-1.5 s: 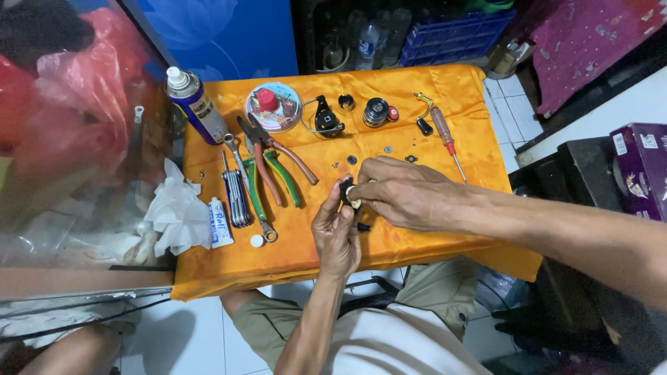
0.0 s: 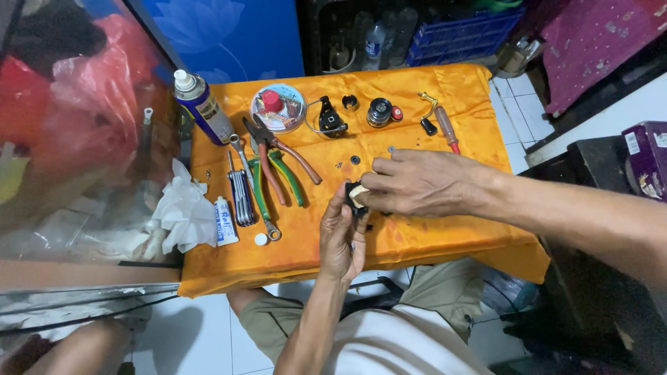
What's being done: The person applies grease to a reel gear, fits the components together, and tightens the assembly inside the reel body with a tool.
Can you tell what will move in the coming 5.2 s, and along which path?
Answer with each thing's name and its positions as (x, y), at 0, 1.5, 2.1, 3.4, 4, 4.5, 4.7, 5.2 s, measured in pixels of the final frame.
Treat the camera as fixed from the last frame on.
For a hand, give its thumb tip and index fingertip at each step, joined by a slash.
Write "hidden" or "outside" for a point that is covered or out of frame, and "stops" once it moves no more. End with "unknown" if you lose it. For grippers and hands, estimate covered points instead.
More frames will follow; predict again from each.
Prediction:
black reel side cover: (354, 198) (355, 194) (350, 188) (343, 194) (349, 200) (343, 211) stops
stained crumpled tissue: (359, 195) (361, 198) (354, 187) (418, 147) (215, 160) (202, 173) (206, 175) (211, 167)
left hand: (347, 209)/(343, 185) (350, 206)/(342, 184) (345, 201)/(338, 178) (327, 202)/(335, 175) (335, 204)/(339, 191) (332, 208)/(333, 194) stops
right hand: (383, 193)/(373, 195) (371, 193)/(357, 199) (380, 187)/(358, 196) (415, 136)/(394, 130) (237, 171)/(226, 157) (218, 175)/(227, 171) (223, 187)/(228, 171) (220, 164)/(218, 161)

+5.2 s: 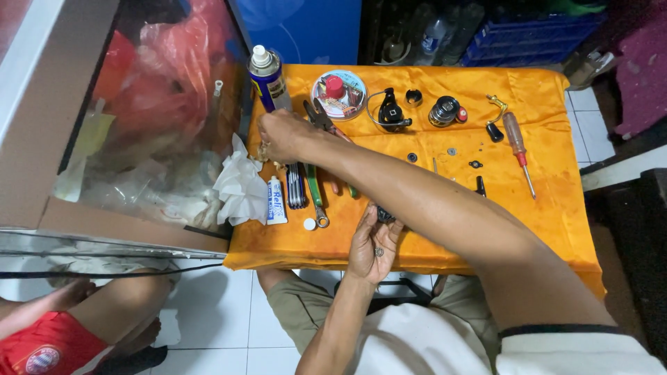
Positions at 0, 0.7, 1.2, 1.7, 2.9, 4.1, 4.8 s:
black reel side cover: (385, 215) (382, 202) (380, 193) (382, 185) (385, 199) (397, 200) (401, 202)
blue and white grease tube: (276, 202) (276, 202) (286, 217) (283, 208) (433, 187) (427, 203) (438, 211)
left hand: (373, 211)/(378, 197) (373, 212)/(375, 201) (369, 210)/(373, 201) (365, 210)/(369, 201) (370, 206)/(375, 185) (388, 206)/(388, 184) (390, 207)/(392, 184)
right hand: (270, 150)/(267, 147) (256, 206)/(267, 191) (256, 182)/(258, 194) (255, 198)/(253, 160) (406, 162)/(436, 193) (405, 179)/(435, 200) (414, 185)/(446, 203)

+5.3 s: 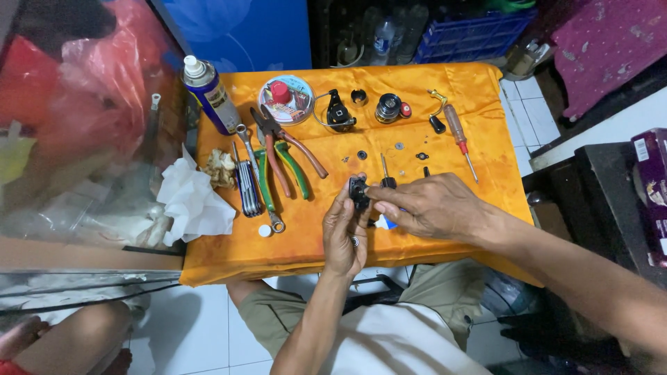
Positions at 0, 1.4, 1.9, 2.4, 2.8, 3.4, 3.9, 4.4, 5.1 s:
blue and white grease tube: (387, 222) (397, 226) (413, 204) (407, 207) (405, 207) (296, 191) (210, 220) (221, 233) (221, 233)
left hand: (349, 202)/(351, 181) (353, 203)/(356, 179) (341, 201)/(345, 178) (346, 202)/(351, 179) (346, 201)/(350, 179) (336, 200)/(343, 194) (341, 208)/(339, 192) (340, 199)/(347, 179) (349, 207)/(350, 183)
right hand: (383, 204)/(370, 194) (391, 201)/(362, 196) (392, 201)/(386, 197) (383, 203)/(384, 183) (386, 209)/(386, 191) (289, 203)/(283, 169) (212, 228)/(199, 186) (382, 227)/(362, 196) (380, 236)/(365, 197)

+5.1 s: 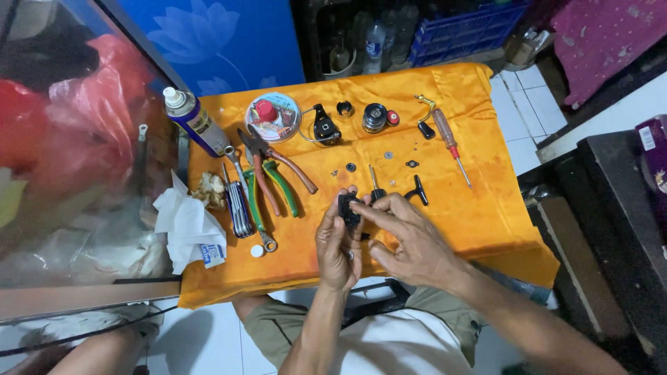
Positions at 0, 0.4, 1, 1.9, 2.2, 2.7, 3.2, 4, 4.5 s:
black reel side cover: (349, 208) (352, 207) (359, 209) (358, 209) (358, 206) (361, 206) (365, 215) stops
left hand: (340, 218)/(340, 192) (345, 216)/(344, 190) (350, 216)/(351, 193) (354, 223)/(350, 197) (356, 223)/(352, 196) (357, 218)/(352, 193) (347, 215)/(365, 205) (344, 212)/(364, 208) (344, 215)/(362, 202)
right hand: (370, 246)/(353, 207) (368, 242)/(348, 207) (381, 230)/(366, 207) (379, 258)/(364, 201) (371, 258)/(359, 203) (383, 247)/(366, 199) (391, 232)/(364, 199) (393, 233)/(358, 213) (386, 230)/(364, 217)

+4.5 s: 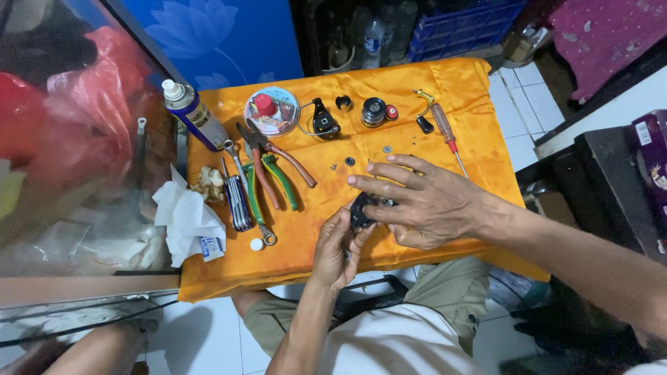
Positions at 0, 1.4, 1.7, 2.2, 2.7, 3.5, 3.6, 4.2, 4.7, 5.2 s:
black reel side cover: (363, 211) (356, 188) (360, 192) (364, 192) (362, 200) (373, 205) stops
small metal bearing: (346, 255) (354, 238) (356, 243) (370, 228) (384, 212) (376, 206) (376, 206) hidden hidden (368, 205)
left hand: (345, 210)/(363, 198) (347, 197)/(357, 178) (347, 197)/(354, 176) (349, 198)/(356, 177) (349, 207)/(355, 183) (365, 214)/(368, 190) (365, 214)/(367, 190) (362, 211)/(366, 188) (361, 213)/(364, 190) (354, 211)/(365, 189)
right hand: (388, 224)/(365, 211) (366, 249)/(359, 233) (361, 248)/(356, 237) (366, 242)/(359, 237) (389, 219)/(386, 210) (379, 209)/(377, 201) (379, 210)/(376, 201) (376, 237)/(376, 209) (376, 238)/(369, 207) (392, 230)/(377, 203)

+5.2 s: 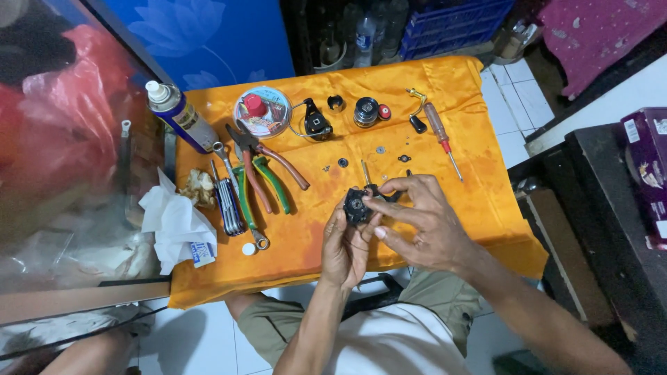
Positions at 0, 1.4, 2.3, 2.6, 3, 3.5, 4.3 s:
black reel side cover: (357, 206) (351, 207) (285, 215) (291, 213) (308, 211) (321, 212) (345, 209)
small metal bearing: (356, 205) (349, 206) (284, 213) (290, 211) (306, 209) (320, 210) (344, 208)
left hand: (342, 211)/(353, 189) (333, 212)/(347, 192) (269, 223)/(280, 203) (274, 221)/(287, 201) (292, 220)/(303, 198) (303, 218)/(316, 197) (337, 218)/(336, 192)
right hand: (380, 231)/(364, 204) (388, 223)/(373, 196) (399, 214)/(398, 187) (395, 214)/(395, 188) (393, 213)/(394, 195) (389, 218)/(390, 194) (371, 230)/(365, 208)

